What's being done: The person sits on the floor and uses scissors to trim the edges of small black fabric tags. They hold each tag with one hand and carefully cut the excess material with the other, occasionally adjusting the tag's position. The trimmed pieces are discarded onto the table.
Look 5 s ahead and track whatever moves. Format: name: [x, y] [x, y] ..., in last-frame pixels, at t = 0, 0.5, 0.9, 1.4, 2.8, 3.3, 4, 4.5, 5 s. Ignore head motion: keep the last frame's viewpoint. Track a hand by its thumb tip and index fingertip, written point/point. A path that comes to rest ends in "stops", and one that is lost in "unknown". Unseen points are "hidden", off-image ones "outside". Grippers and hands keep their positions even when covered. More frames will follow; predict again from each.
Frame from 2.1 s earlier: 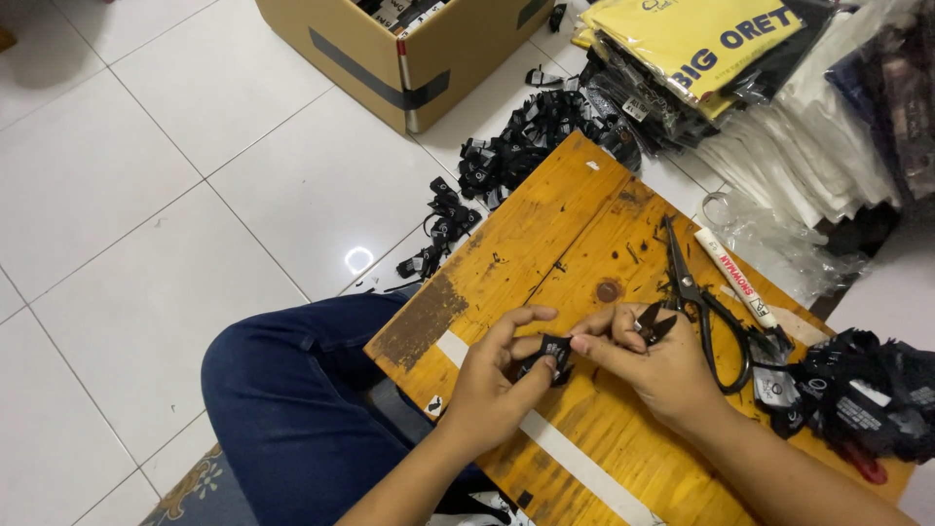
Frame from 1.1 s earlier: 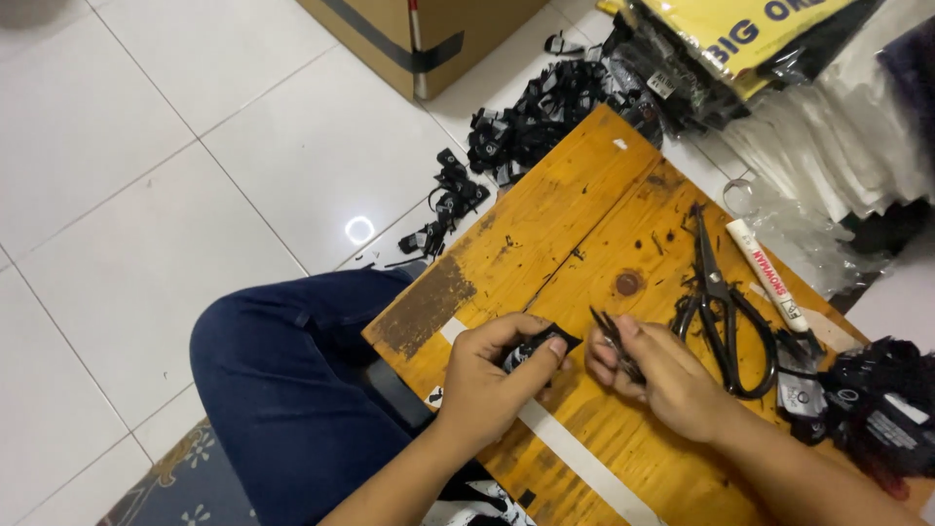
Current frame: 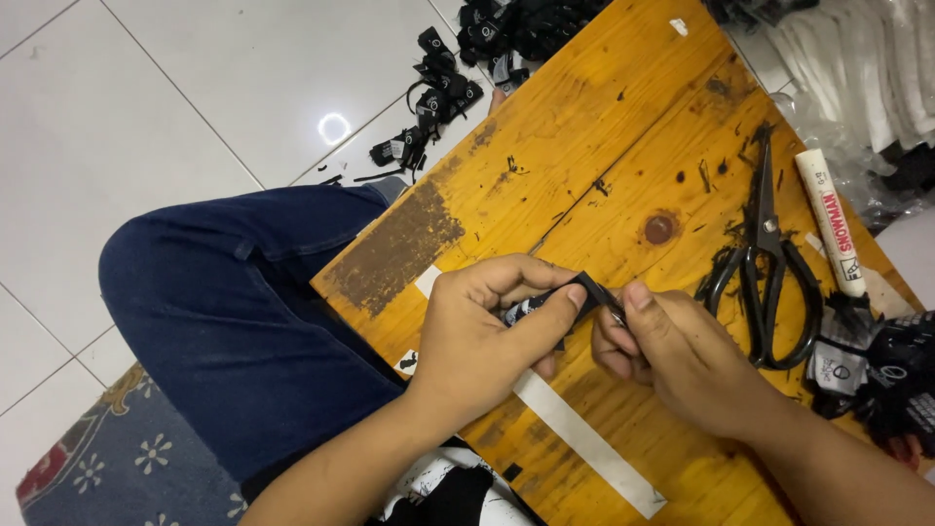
small black fabric tag with white print: [546, 302] [549, 302] [552, 303] [558, 306] [554, 304] [553, 304] [558, 309] [563, 312] [566, 296]
small black thread snips: [617, 311] [615, 311] [618, 310] [619, 313] [622, 311] [619, 311] [620, 314] [621, 317] [694, 327]
left hand: [578, 293]/[577, 297] [580, 296]/[575, 298] [585, 294]/[581, 301] [590, 299]/[592, 304] [578, 299]/[586, 287] [580, 298]/[586, 285] [587, 306]/[591, 288] [588, 307]/[597, 291] [560, 279]/[602, 272]
right hand: [630, 284]/[629, 362] [625, 287]/[634, 362] [625, 283]/[634, 358] [626, 283]/[633, 359] [636, 273]/[638, 366] [629, 276]/[644, 367] [629, 274]/[639, 367] [633, 272]/[642, 368] [607, 330]/[624, 312]

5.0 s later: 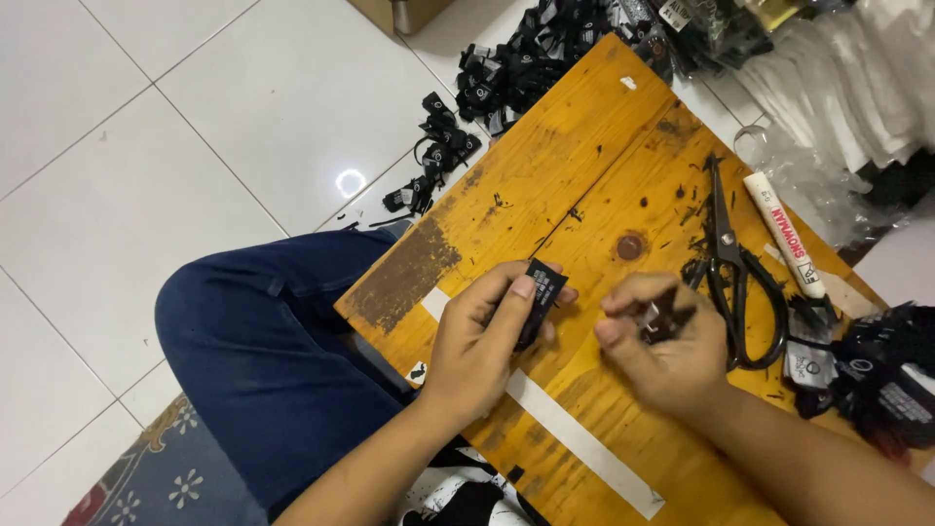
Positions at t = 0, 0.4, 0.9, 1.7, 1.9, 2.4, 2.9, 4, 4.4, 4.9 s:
small black fabric tag with white print: [538, 298] [554, 303] [556, 314] [536, 310] [539, 312] [543, 314] [549, 320] stops
small black thread snips: [653, 323] [629, 337] [652, 314] [601, 308] [601, 310] stops
left hand: [530, 283]/[567, 278] [547, 306]/[573, 278] [576, 329]/[570, 297] [561, 303]/[568, 314] [565, 303]/[574, 311] [566, 309]/[577, 315] [573, 315]/[581, 319] [578, 308]/[590, 303] stops
right hand: [582, 331]/[596, 315] [561, 349]/[560, 317] [599, 310]/[594, 299] [617, 281]/[599, 345] [616, 284]/[607, 348] [605, 284]/[626, 355] stops

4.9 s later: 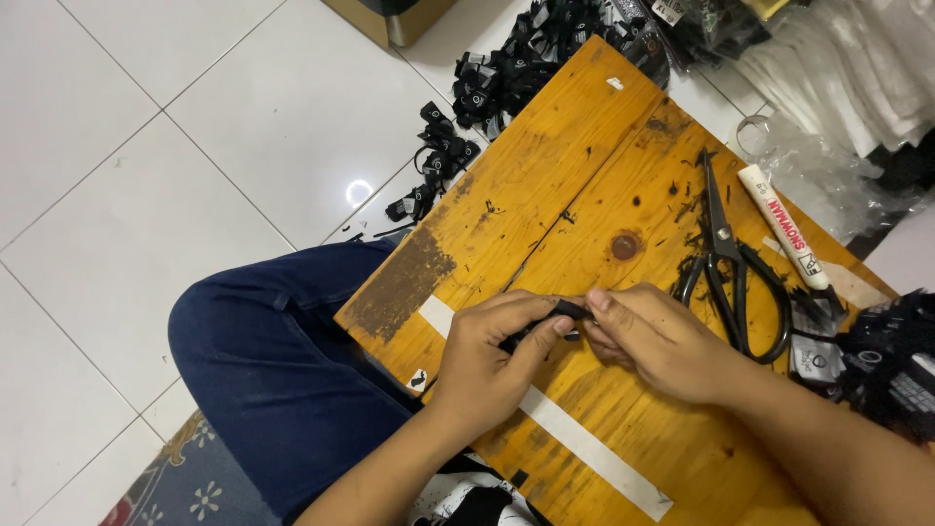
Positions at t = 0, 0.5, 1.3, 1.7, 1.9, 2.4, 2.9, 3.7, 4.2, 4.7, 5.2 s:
small black thread snips: [590, 316] [591, 316] [592, 312] [634, 282] [650, 336] [634, 342] [642, 299] [635, 321] [648, 306] [650, 311] [649, 302]
left hand: [569, 313]/[579, 310] [570, 314]/[582, 311] [571, 316]/[585, 308] [548, 305]/[566, 318] [525, 299]/[565, 286] [536, 312]/[577, 295] [543, 316]/[573, 311] [540, 316]/[560, 291] [545, 323]/[564, 314] [556, 320]/[561, 344] [543, 329]/[561, 319]
right hand: [593, 284]/[625, 355] [590, 285]/[624, 356] [593, 280]/[626, 354] [658, 290]/[613, 319] [583, 351]/[584, 331] [565, 339]/[564, 328] [580, 304]/[592, 291] [574, 331]/[574, 318] [588, 313]/[583, 296] [589, 318]/[580, 315] [592, 310]/[579, 309]

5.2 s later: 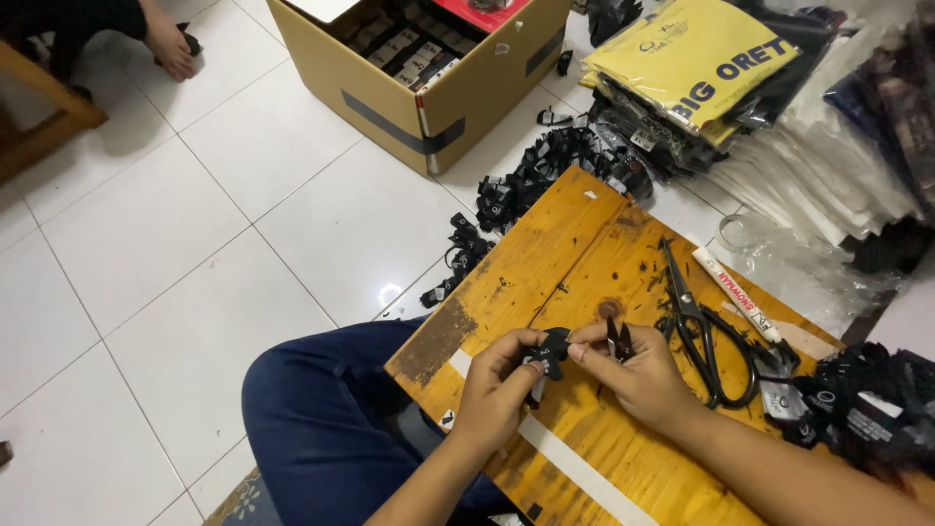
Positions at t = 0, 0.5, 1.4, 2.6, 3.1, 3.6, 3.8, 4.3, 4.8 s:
small black fabric tag with white print: [546, 355] [540, 358] [542, 349] [534, 351] [524, 350] [515, 349] stops
small black thread snips: [618, 340] [618, 341] [616, 327] [605, 326] [577, 334] [581, 350] [577, 367] [578, 363] [571, 360]
left hand: [539, 360]/[552, 353] [555, 353]/[549, 367] [560, 345]/[557, 358] [554, 353]/[547, 354] [544, 350]/[541, 348] [534, 347]/[535, 344] [530, 349]/[533, 346] [528, 342]/[537, 352] [529, 339]/[538, 348]
right hand: [577, 348]/[568, 349] [574, 351]/[567, 347] [576, 343]/[566, 340] [567, 342]/[569, 324] [589, 316]/[565, 349] [584, 323]/[568, 368] [574, 337]/[572, 389] [573, 345]/[580, 388] [567, 344]/[580, 388]

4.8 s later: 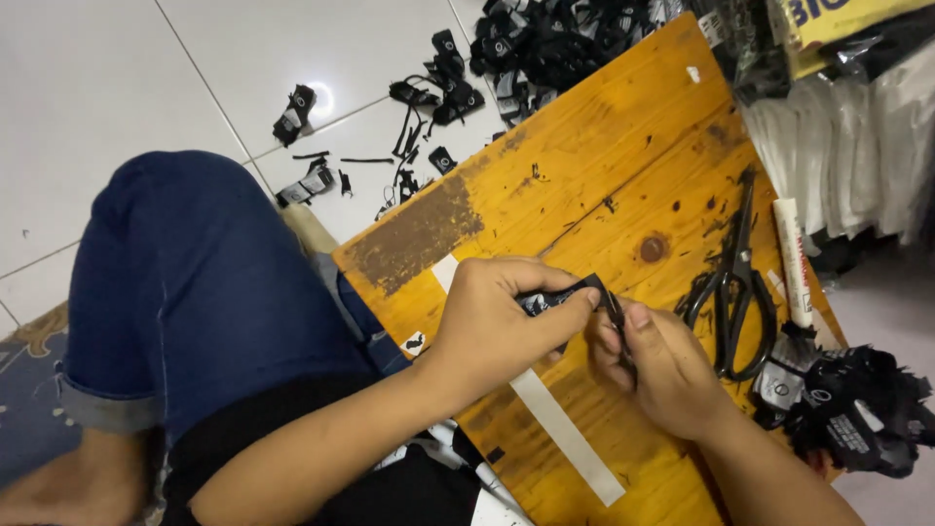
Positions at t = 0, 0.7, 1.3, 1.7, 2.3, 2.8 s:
left hand: [593, 293]/[598, 308] [596, 291]/[598, 309] [592, 303]/[598, 294] [593, 301]/[599, 292] [598, 294]/[601, 288] [588, 280]/[591, 281]
right hand: [626, 306]/[612, 360] [627, 301]/[611, 357] [639, 296]/[620, 363] [642, 295]/[623, 365] [645, 295]/[626, 370] [643, 322]/[618, 371]

